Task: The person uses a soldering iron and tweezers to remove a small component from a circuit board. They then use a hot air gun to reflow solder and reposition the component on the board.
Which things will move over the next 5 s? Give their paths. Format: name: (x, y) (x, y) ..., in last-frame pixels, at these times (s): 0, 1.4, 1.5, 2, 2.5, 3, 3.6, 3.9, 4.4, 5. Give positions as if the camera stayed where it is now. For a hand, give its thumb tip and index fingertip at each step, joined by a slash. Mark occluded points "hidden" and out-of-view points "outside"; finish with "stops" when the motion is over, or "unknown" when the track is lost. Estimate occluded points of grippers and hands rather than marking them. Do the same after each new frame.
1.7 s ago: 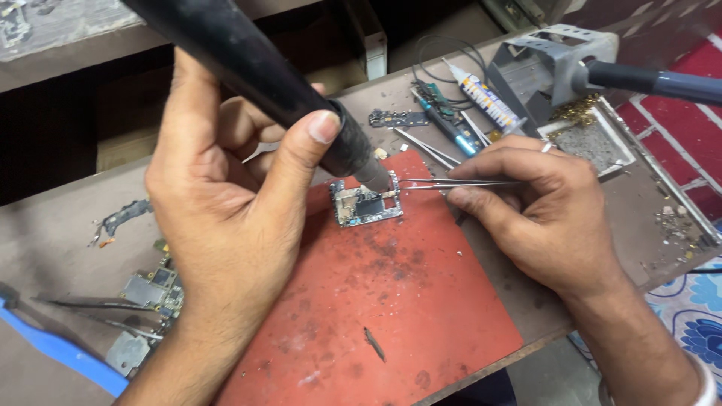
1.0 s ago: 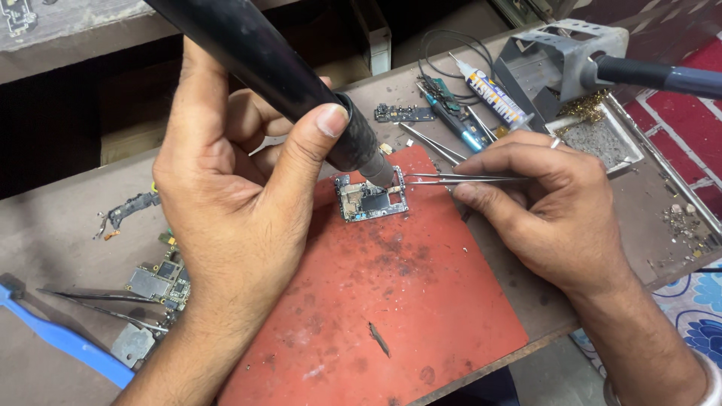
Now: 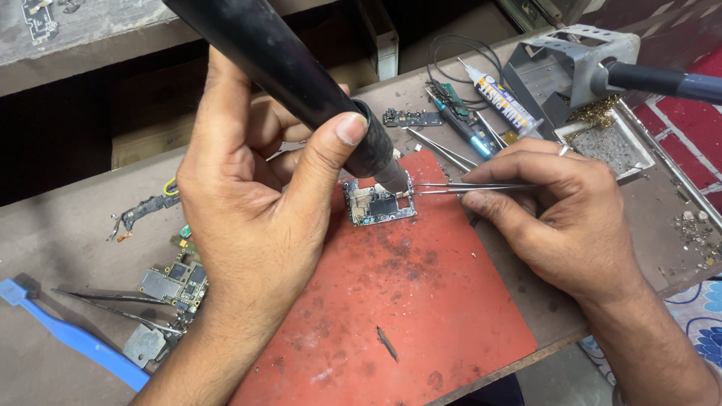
black hot air gun: (293, 81) (293, 83) (294, 83) (297, 84) (293, 84) (289, 84) (280, 77) (276, 76) (279, 78) (282, 82)
metal tweezers: (474, 187) (473, 190) (474, 190) (473, 189) (473, 189) (473, 191) (479, 184) (483, 170) (481, 171) (464, 189)
tiny beige component: hidden hidden hidden hidden (408, 196) (408, 196) (418, 184) (421, 171) stops
left hand: (351, 121)/(233, 9) (354, 125)/(243, 14) (353, 125)/(242, 13) (354, 129)/(244, 18) (351, 126)/(239, 14) (351, 127)/(237, 15) (343, 119)/(220, 7) (338, 116)/(215, 4) (338, 117)/(215, 7) (338, 120)/(226, 11)
right hand: (473, 201)/(470, 182) (472, 200)/(470, 183) (473, 200)/(470, 184) (472, 200)/(469, 184) (472, 200)/(470, 184) (472, 201)/(471, 185) (478, 196)/(476, 179) (490, 183)/(489, 165) (485, 181)/(486, 162) (469, 199)/(468, 181)

